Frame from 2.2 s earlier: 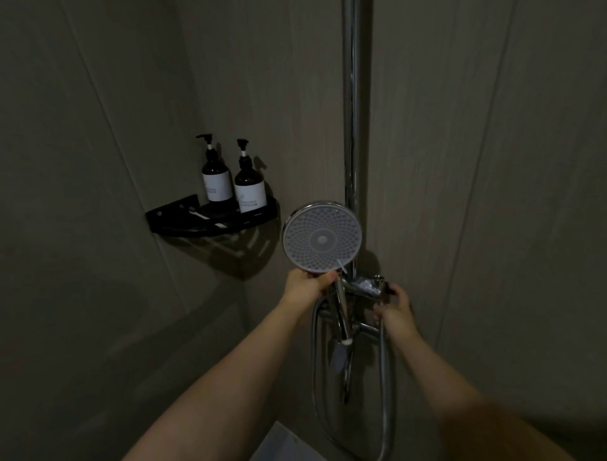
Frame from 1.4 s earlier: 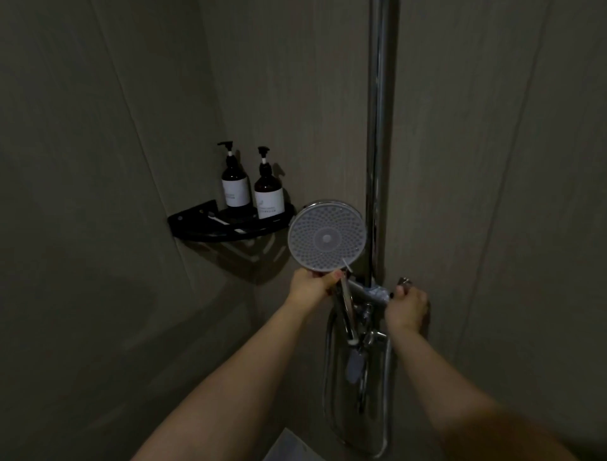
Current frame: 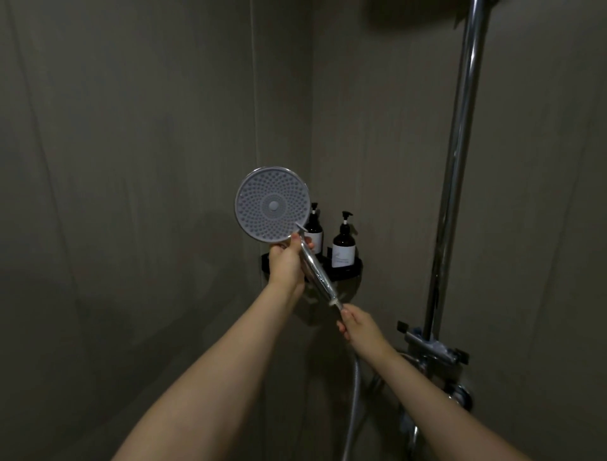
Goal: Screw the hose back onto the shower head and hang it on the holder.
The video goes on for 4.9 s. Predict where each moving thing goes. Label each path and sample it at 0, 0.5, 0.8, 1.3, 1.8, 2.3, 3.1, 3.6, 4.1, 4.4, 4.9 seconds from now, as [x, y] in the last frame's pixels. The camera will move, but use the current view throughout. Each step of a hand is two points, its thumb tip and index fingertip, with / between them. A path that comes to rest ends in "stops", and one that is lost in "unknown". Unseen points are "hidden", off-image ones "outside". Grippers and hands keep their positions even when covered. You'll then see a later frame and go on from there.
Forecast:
round chrome shower head: [280, 216] [273, 219] [274, 224] [256, 231] [254, 231] [252, 224] [250, 231] [254, 232] [251, 234] stops
flexible metal shower hose: [356, 399] [374, 407] [372, 409] [359, 412] [378, 416] [386, 417] [377, 409] [375, 412] [368, 410] [375, 413] [372, 414]
left hand: [297, 234]/[300, 237] [293, 240]/[295, 240] [295, 241]/[297, 240] [282, 247]/[277, 245] [279, 246]/[277, 245] [275, 241]/[272, 241] [276, 245]/[274, 246] [280, 248]/[279, 247] stops
right hand: [340, 309]/[329, 316] [332, 317]/[331, 322] [340, 308]/[337, 318] [337, 305]/[329, 303] [335, 309]/[329, 301] [342, 316]/[338, 318] [335, 303]/[329, 303] [337, 303]/[330, 309] [332, 299]/[333, 310] [326, 311]/[331, 306] [329, 306]/[330, 315]

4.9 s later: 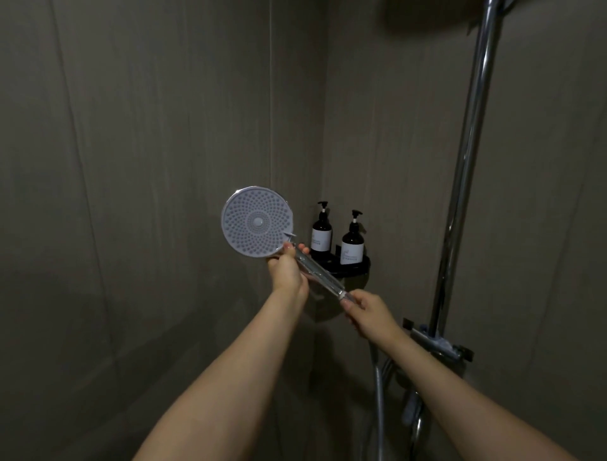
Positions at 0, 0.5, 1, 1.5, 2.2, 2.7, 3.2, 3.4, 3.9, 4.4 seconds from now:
round chrome shower head: [267, 230] [268, 230] [272, 231] [271, 232] [270, 231] [272, 229] [275, 231] [279, 229] [285, 228] [297, 225]
flexible metal shower hose: [380, 399] [381, 405] [386, 408] [386, 412] [384, 412] [383, 414] [383, 417] [385, 419] [391, 421] [398, 427]
left hand: [294, 246]/[291, 242] [295, 244]/[293, 242] [297, 246]/[296, 244] [296, 247]/[294, 245] [295, 245]/[292, 243] [297, 245]/[295, 243] [299, 248]/[298, 246] [303, 246]/[300, 244] [308, 246]/[307, 242] [321, 245]/[320, 241]
right hand: [340, 299]/[341, 307] [346, 292]/[342, 304] [340, 306]/[348, 302] [348, 295]/[343, 305] [339, 302]/[345, 304] [342, 305]/[349, 306] [341, 309]/[346, 311] [345, 304]/[350, 316] [349, 308]/[353, 313] [360, 305]/[361, 322]

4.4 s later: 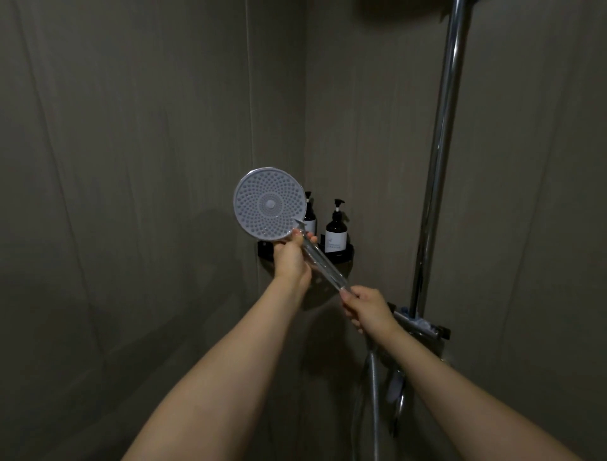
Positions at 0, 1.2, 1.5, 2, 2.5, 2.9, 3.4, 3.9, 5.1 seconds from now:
round chrome shower head: [277, 214] [289, 215] [287, 219] [290, 218] [295, 220] [296, 223] [314, 229] [335, 277] [356, 315]
flexible metal shower hose: [375, 399] [374, 397] [377, 397] [381, 397] [381, 403] [369, 412] [354, 427] [373, 460] [382, 456]
left hand: [301, 233]/[300, 229] [312, 234]/[311, 229] [311, 237]/[312, 231] [315, 235]/[315, 230] [317, 240]/[320, 236] [317, 243]/[321, 242] [327, 251]/[334, 251] [344, 298]/[353, 300] [364, 335]/[370, 336]
right hand: [339, 289]/[340, 304] [349, 289]/[342, 298] [351, 288]/[343, 297] [363, 278]/[352, 292] [332, 305]/[343, 304] [331, 307]/[340, 310] [322, 327]/[337, 334] [338, 371]/[349, 375] [407, 340]/[406, 353]

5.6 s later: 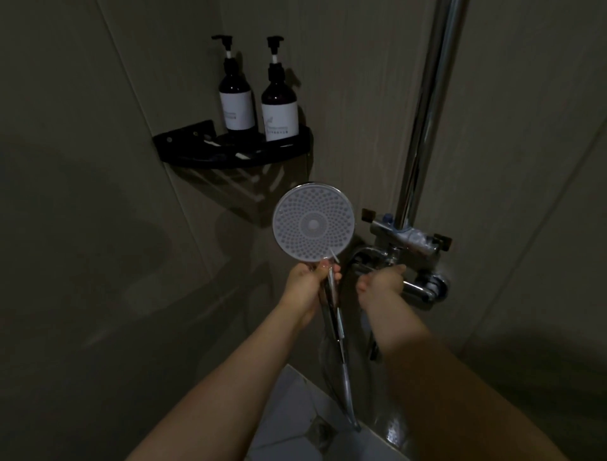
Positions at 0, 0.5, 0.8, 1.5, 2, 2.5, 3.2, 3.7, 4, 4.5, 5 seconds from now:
round chrome shower head: [316, 235] [317, 237] [310, 238] [281, 238] [269, 251] [269, 260] [267, 267] [249, 273] [243, 276] [232, 278] [228, 280]
flexible metal shower hose: [351, 415] [354, 428] [361, 428] [326, 428] [319, 429] [319, 429] [321, 439] [304, 450] [301, 460] [296, 456] [294, 460]
left hand: [328, 260]/[337, 261] [329, 263]/[337, 262] [323, 262]/[331, 261] [282, 278]/[290, 268] [278, 293]/[279, 289] [276, 299]/[278, 296] [274, 305]/[277, 304] [253, 306]/[256, 306] [246, 309]/[250, 307] [235, 310]/[238, 309] [231, 312]/[235, 311]
right hand: [396, 264]/[375, 266] [389, 270]/[380, 266] [390, 271]/[357, 281] [291, 330]/[287, 327] [357, 328]/[363, 325] [361, 318]/[370, 324] [362, 319]/[369, 319] stops

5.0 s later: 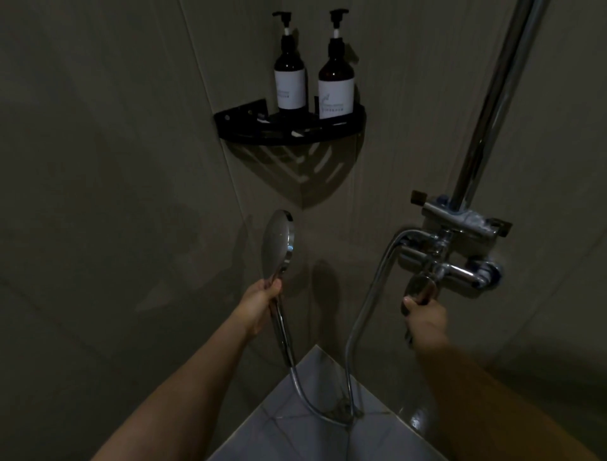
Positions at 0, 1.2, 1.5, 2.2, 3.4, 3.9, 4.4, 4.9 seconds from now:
round chrome shower head: [278, 253] [279, 249] [287, 248] [310, 233] [346, 208] [357, 213] [447, 190] [561, 177]
flexible metal shower hose: [338, 422] [335, 419] [340, 417] [349, 412] [374, 397] [353, 399] [448, 385] [474, 376]
left hand: [279, 284]/[285, 282] [281, 280]/[283, 281] [289, 279]/[292, 280] [312, 268]/[315, 267] [340, 247]/[348, 241] [348, 245]/[350, 233] [436, 227]/[430, 202] [452, 223]/[447, 201]
right hand: [405, 301]/[411, 303] [404, 309]/[409, 311] [407, 309]/[412, 315] [378, 302]/[377, 319] [364, 193]/[363, 187] [374, 201]/[379, 184] [465, 196]/[465, 168] [581, 184]/[595, 164]

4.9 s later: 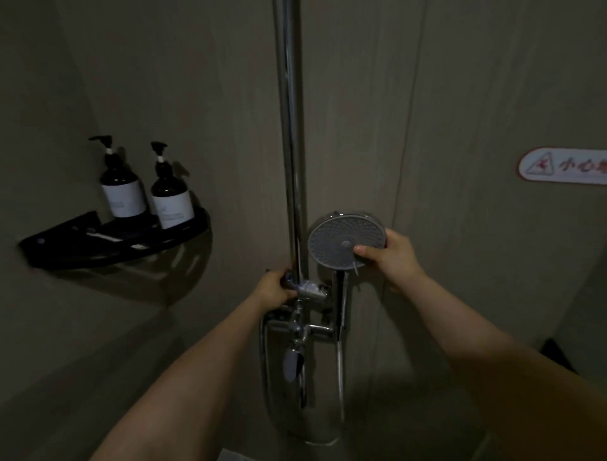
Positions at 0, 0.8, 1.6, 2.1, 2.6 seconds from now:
round chrome shower head: [346, 249] [353, 179] [335, 180] [326, 197] [327, 204]
flexible metal shower hose: [340, 428] [334, 414] [339, 402] [346, 394] [342, 398]
left hand: [296, 294]/[290, 275] [340, 260]/[338, 247] [332, 259]/[323, 243] [329, 271]/[318, 259] [328, 278]/[319, 270]
right hand: [356, 253]/[360, 237] [361, 180]/[369, 162] [345, 185]/[351, 168] [337, 198]/[344, 185] [337, 205]/[341, 189]

